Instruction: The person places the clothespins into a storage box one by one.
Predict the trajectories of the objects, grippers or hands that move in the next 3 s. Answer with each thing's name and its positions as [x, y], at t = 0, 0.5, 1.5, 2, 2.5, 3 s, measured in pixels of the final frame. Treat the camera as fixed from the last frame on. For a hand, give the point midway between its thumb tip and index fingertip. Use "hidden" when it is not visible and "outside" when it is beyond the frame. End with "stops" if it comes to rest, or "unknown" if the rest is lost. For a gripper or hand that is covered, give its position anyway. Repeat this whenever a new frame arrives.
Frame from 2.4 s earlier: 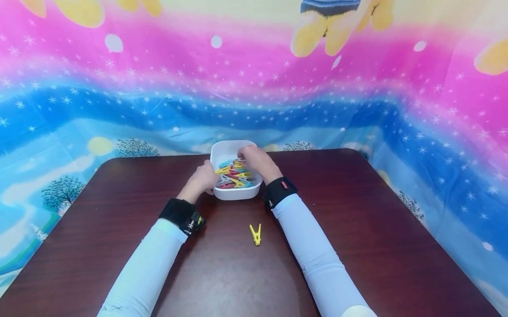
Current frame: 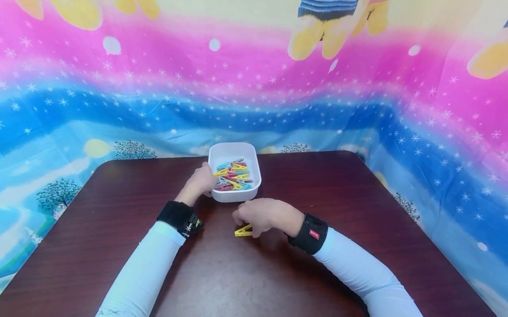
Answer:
yellow clothespin: [244, 232] [242, 231] [238, 229] [235, 216] [235, 160] [242, 162]
right hand: [250, 235] [248, 234] [241, 235] [239, 220] [237, 161] [245, 162]

